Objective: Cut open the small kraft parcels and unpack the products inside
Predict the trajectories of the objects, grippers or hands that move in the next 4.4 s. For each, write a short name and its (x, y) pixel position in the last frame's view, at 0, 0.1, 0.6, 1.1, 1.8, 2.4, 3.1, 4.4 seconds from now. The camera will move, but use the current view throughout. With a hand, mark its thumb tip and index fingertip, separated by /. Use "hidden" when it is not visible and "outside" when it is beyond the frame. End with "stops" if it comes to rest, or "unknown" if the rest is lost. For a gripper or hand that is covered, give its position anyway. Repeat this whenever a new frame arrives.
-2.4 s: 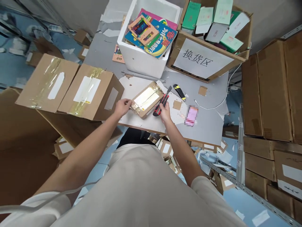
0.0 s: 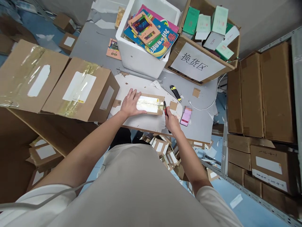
red and black utility knife: (166, 110) (165, 110) (165, 115) (174, 123) (169, 121) (166, 118) stops
left hand: (147, 113)/(141, 92) (147, 112)/(140, 91) (148, 112)/(140, 90) (146, 110)/(138, 89) (135, 114)/(143, 112) (139, 116)/(140, 99) (132, 117)/(138, 89) (137, 116)/(134, 91)
right hand: (166, 116)/(168, 107) (166, 116)/(167, 106) (165, 122)/(166, 111) (172, 122)/(180, 115) (164, 107)/(170, 99) (156, 101)/(154, 97) (155, 123)/(155, 114) (141, 112)/(148, 103)

